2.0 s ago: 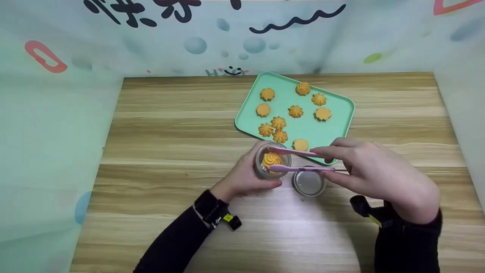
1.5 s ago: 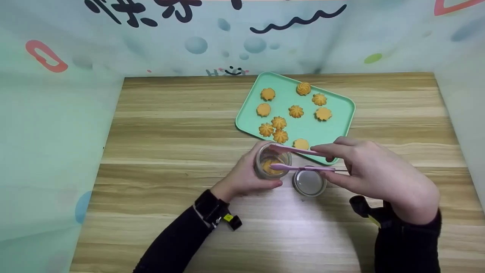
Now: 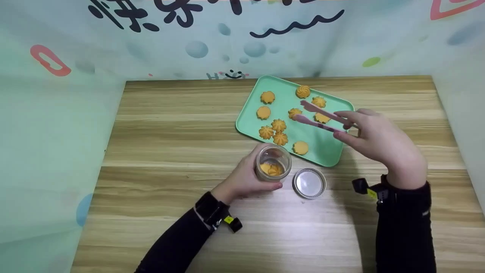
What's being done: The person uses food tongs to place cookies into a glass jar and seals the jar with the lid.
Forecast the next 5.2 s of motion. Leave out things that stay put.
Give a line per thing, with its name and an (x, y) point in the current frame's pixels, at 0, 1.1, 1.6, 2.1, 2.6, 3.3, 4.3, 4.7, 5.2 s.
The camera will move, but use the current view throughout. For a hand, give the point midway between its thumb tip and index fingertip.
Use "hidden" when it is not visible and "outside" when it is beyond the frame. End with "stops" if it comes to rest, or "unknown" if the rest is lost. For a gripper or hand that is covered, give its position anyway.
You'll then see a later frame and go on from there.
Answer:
pink food tongs: (327, 121) (340, 121) (340, 121) (340, 122) (335, 121) (318, 139) (310, 159) (319, 144) (325, 129)
flat scalloped cookie: (322, 117) (322, 117) (325, 114) (324, 114) (316, 114) (286, 132) (275, 169) hidden hidden
right hand: (333, 121) (347, 122) (347, 123) (347, 125) (343, 124) (326, 139) (318, 158) (328, 143) (332, 132)

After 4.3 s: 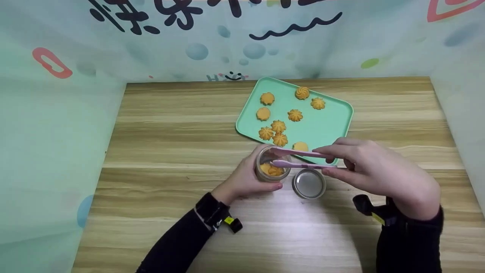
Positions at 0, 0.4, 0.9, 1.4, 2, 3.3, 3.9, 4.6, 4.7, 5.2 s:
pink food tongs: (309, 159) (318, 144) (324, 130) (328, 146) (325, 151) (321, 136) (312, 144) (302, 159) (301, 160) (298, 163)
flat round cookie: (300, 148) (300, 148) (300, 148) (300, 148) (306, 148) (297, 130) (283, 138) (273, 156) (272, 158) (271, 162)
right hand: (317, 158) (327, 144) (331, 132) (334, 146) (331, 150) (328, 138) (323, 145) (313, 159) (311, 160) (307, 164)

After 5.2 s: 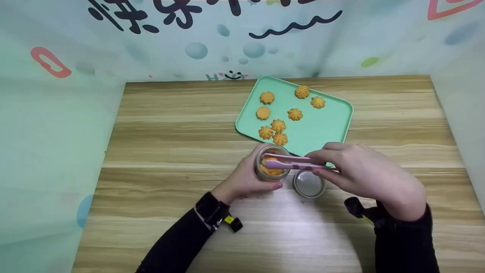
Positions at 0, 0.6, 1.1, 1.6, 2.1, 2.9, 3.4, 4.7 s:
pink food tongs: (299, 162) (299, 165) (302, 156) (320, 121) (336, 107) (335, 109) (332, 109) (331, 112)
ridged flower-shaped cookie: (318, 102) (318, 102) (318, 102) (318, 102) (318, 102) (318, 102) (316, 102) (306, 106)
right hand: (307, 163) (307, 164) (311, 155) (330, 123) (343, 111) (342, 114) (338, 114) (337, 117)

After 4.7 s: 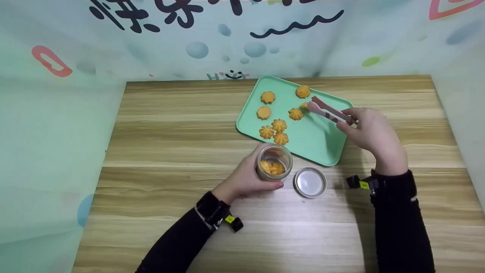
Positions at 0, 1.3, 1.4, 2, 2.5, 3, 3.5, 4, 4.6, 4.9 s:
pink food tongs: (332, 111) (326, 125) (325, 125) (322, 125) (320, 130) (306, 160) stops
ridged flower-shaped cookie: (308, 105) (305, 117) (304, 117) (301, 118) (291, 120) (270, 159) (273, 162) (273, 162) (279, 165) (279, 165)
right hand: (338, 117) (332, 124) (331, 124) (327, 127) (330, 131) (316, 159) (316, 162) stops

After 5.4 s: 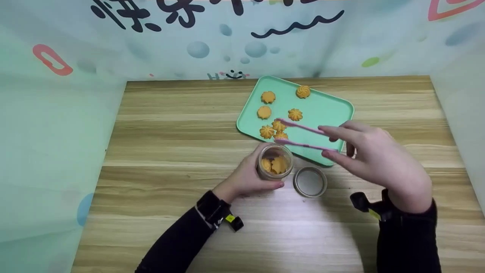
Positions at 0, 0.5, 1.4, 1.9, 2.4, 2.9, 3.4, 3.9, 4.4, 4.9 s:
pink food tongs: (310, 137) (321, 106) (321, 106) (318, 100) (315, 99) (311, 101) (312, 102) (311, 109) (314, 147) (312, 160)
round swirl cookie: (303, 92) (303, 92) (303, 92) (302, 91) (299, 92) (297, 95) (298, 95) (285, 99) (277, 144) (276, 160)
right hand: (320, 138) (329, 110) (326, 109) (325, 102) (320, 102) (317, 104) (318, 108) (319, 113) (327, 148) (322, 159)

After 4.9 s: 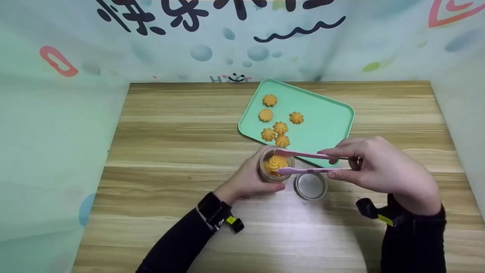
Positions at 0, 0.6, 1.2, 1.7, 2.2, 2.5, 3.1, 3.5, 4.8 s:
pink food tongs: (313, 163) (310, 164) (311, 164) (311, 165) (311, 161) (318, 132) (316, 121) (314, 122) (313, 124)
right hand: (323, 162) (321, 163) (321, 164) (319, 164) (320, 160) (326, 135) (324, 122) (320, 123) (320, 130)

